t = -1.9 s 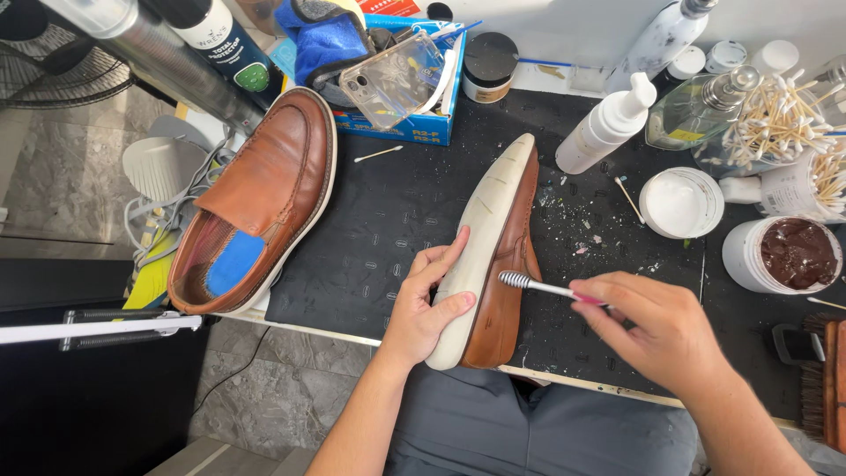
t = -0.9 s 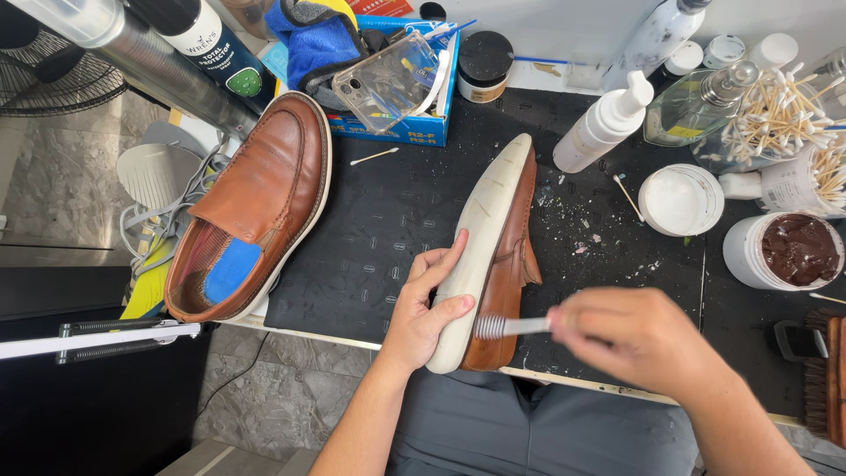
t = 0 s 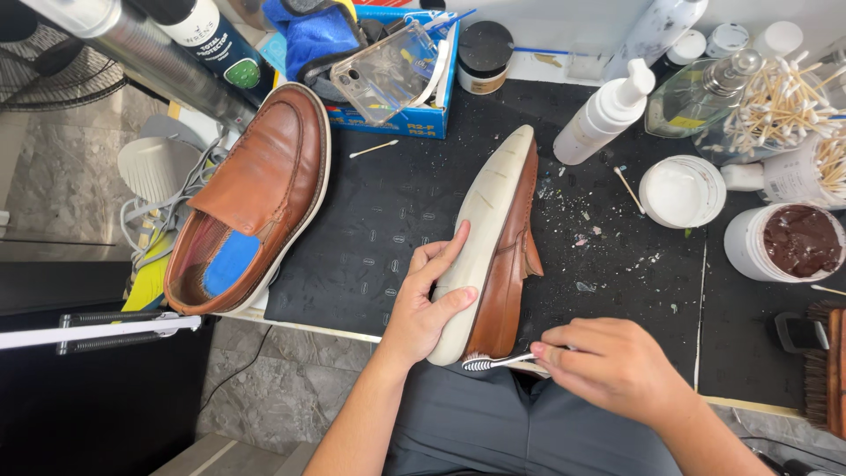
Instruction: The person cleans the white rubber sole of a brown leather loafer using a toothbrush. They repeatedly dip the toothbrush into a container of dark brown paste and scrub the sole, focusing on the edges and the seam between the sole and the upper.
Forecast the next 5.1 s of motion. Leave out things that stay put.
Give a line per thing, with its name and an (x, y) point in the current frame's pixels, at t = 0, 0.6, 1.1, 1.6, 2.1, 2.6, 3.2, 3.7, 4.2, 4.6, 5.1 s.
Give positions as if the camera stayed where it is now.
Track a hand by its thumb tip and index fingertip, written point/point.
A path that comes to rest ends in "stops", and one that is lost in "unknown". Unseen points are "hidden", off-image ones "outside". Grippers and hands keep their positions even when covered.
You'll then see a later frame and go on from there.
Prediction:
brown leather loafer with white sole: (492, 251) (495, 258) (497, 255) (497, 256) (496, 258) (517, 259) (518, 258) (508, 230) stops
white and pink toothbrush: (526, 356) (539, 340) (569, 279) (533, 341) (550, 313) outside outside outside (558, 341) (560, 322) (552, 319)
left hand: (477, 294)/(467, 230) (473, 299)/(469, 234) (472, 299)/(470, 236) (471, 297)/(468, 233) (462, 296)/(461, 235) (505, 311)/(470, 263) (521, 329)/(466, 260) (484, 284)/(465, 238) (489, 286)/(472, 231) stops
right hand: (550, 363)/(549, 349) (559, 341)/(557, 328) (577, 300)/(579, 288) (560, 340)/(560, 332) (564, 325)/(573, 323) outside outside outside (574, 350)/(574, 333) (575, 332)/(577, 321) (569, 329)/(576, 324)

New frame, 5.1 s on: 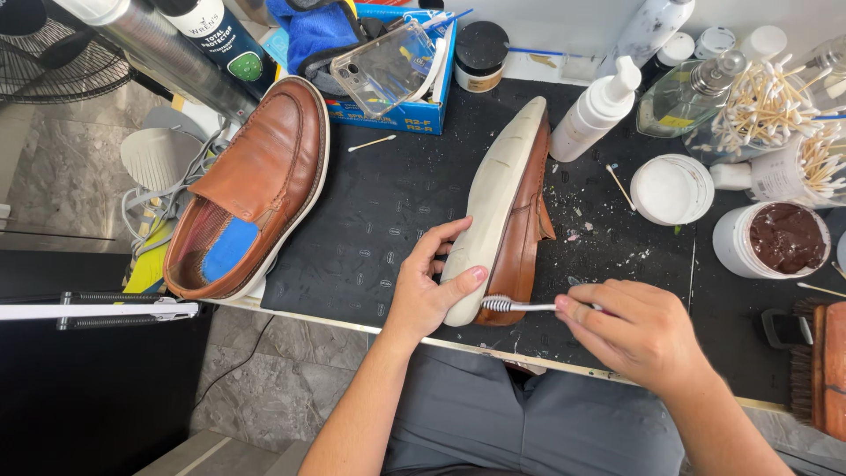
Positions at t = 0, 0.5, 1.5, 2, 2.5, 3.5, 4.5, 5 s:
white and pink toothbrush: (546, 307) (559, 299) (553, 304) (541, 320) (553, 295) (561, 281) (571, 265) (561, 272)
right hand: (563, 317)/(569, 312) (564, 314)/(579, 315) (568, 313)/(576, 308) (560, 319)/(569, 316) (567, 303)/(573, 298) (572, 287)/(579, 282) (580, 289)/(587, 277) (570, 292)/(574, 278)

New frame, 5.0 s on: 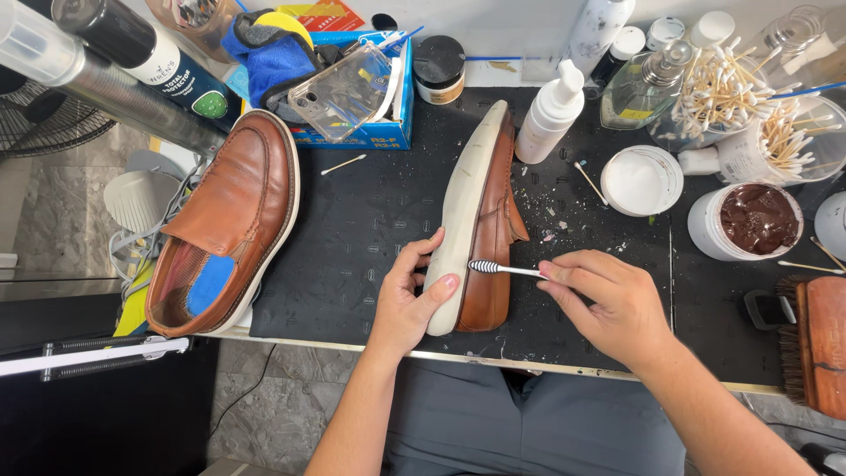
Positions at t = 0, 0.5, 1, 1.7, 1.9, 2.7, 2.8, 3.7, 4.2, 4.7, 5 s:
brown leather loafer with white sole: (478, 222) (478, 222) (478, 222) (477, 225) (464, 215) (462, 199) (461, 197) (459, 202) (461, 208) stops
white and pink toothbrush: (531, 272) (548, 262) (616, 289) (836, 247) (839, 246) (820, 228) (731, 264) (533, 282) (541, 286) (528, 284) (527, 286)
left hand: (457, 279)/(444, 234) (455, 278)/(443, 234) (451, 277)/(440, 233) (443, 288)/(431, 239) (417, 273)/(422, 235) (422, 242)/(415, 207) (425, 241)/(416, 205) (433, 243)/(422, 207) (436, 247)/(427, 213) stops
right hand: (542, 291)/(544, 277) (558, 281)/(559, 268) (646, 315)/(647, 302) outside outside (813, 272)/(825, 261) (736, 291)/(749, 277) (547, 301)/(549, 290) (554, 288)/(552, 281) (546, 282)/(539, 273) (545, 282)/(538, 273)

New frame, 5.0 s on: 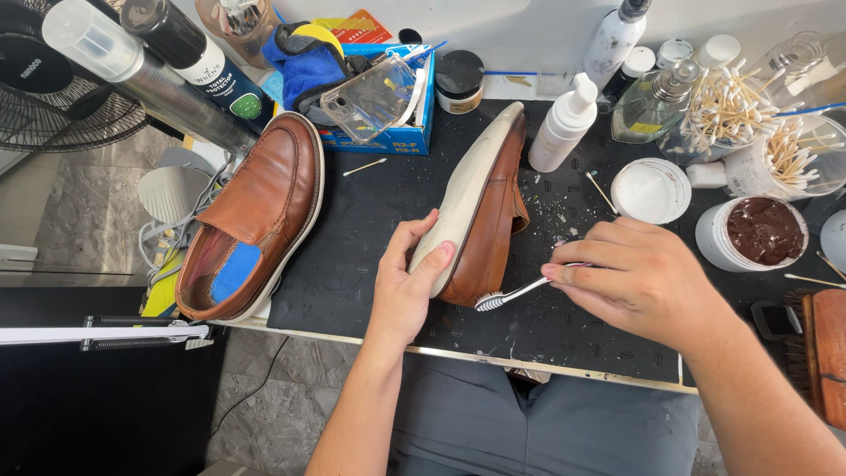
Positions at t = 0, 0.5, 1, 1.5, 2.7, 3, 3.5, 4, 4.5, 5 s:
brown leather loafer with white sole: (477, 209) (481, 206) (479, 212) (474, 216) (474, 209) (474, 208) (476, 206) (474, 209) (469, 234) (474, 267)
white and pink toothbrush: (535, 284) (526, 287) (529, 313) (528, 318) (512, 279) (509, 278) (528, 290) (526, 308) (698, 248) (842, 256)
left hand: (449, 246)/(443, 217) (456, 249)/(446, 219) (444, 263)/(438, 231) (438, 274)/(432, 232) (438, 270)/(434, 228) (438, 271)/(434, 227) (438, 269)/(434, 227) (436, 270)/(433, 228) (418, 287)/(422, 249) (412, 309)/(422, 270)
right hand: (552, 281)/(547, 272) (551, 288)/(550, 282) (541, 315)/(549, 310) (538, 318)/(543, 311) (526, 295)/(529, 289) (522, 295)/(528, 291) (541, 293)/(547, 292) (540, 300)/(546, 298) (710, 269)/(719, 257) outside

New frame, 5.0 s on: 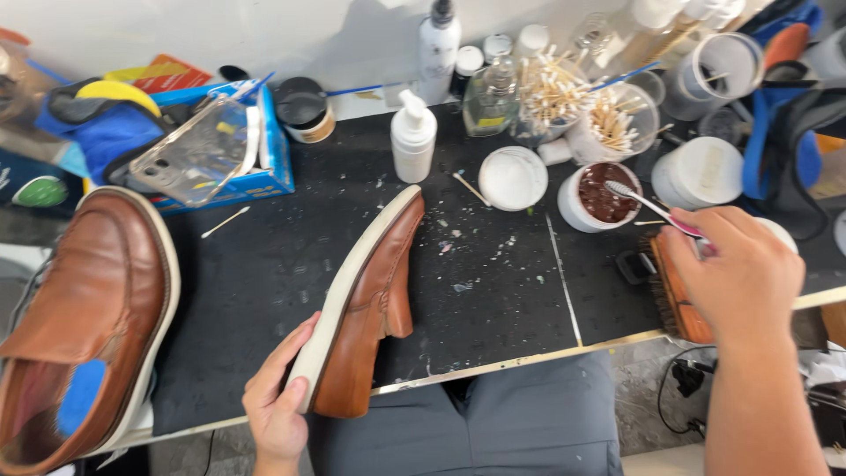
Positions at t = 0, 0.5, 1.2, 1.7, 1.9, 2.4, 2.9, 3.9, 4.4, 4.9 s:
brown leather loafer with white sole: (360, 308) (382, 297) (400, 289) stops
white and pink toothbrush: (658, 210) (645, 214) (450, 379) (438, 384) (457, 331) (453, 356) (452, 362) (440, 375) (446, 373) (455, 344)
left hand: (301, 376)/(306, 328) (321, 359)/(328, 311) (353, 326)/(353, 286) stops
right hand: (671, 234)/(680, 227) (658, 231)/(665, 227) (470, 384)/(465, 368) (457, 370)/(459, 365) (464, 352)/(464, 345) (470, 349)/(469, 343) (469, 355)/(469, 348) (459, 366)/(458, 359) (463, 368)/(461, 359) (468, 346)/(470, 340)

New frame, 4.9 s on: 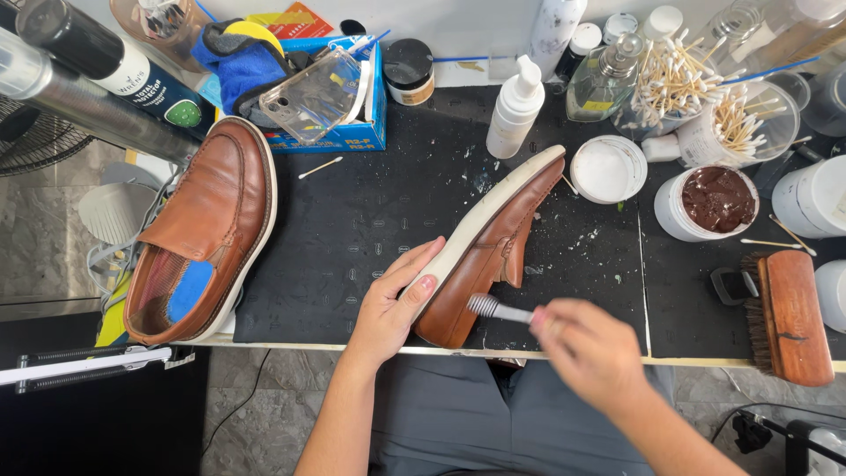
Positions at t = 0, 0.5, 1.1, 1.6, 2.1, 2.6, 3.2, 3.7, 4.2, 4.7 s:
brown leather loafer with white sole: (482, 251) (482, 250) (482, 249) (478, 246) (477, 253) (461, 261) (473, 261) (473, 261) (473, 261) (446, 230)
white and pink toothbrush: (526, 317) (554, 269) (519, 318) (510, 359) (772, 225) (780, 221) (798, 226) (788, 220) (775, 218) (584, 279)
white foam pump bottle: (514, 111) (514, 111) (514, 111) (514, 111) (514, 111) (514, 111) (509, 77) (465, 23) stops
left hand: (432, 277)/(441, 243) (432, 276)/(440, 243) (432, 274)/(442, 242) (429, 272)/(438, 238) (434, 308)/(427, 253) (433, 319)/(390, 272) (528, 85)/(497, 46) (490, 34)/outside (433, 268)/(413, 232) (443, 286)/(401, 229)
right hand: (540, 322)/(544, 317) (554, 290)/(559, 275) (528, 326)/(533, 319) (533, 355)/(540, 355) (779, 249)/(787, 239) (783, 246)/(790, 239) (800, 247)/(810, 235) (794, 244)/(803, 234) (786, 255)/(789, 239) (601, 303)/(596, 282)

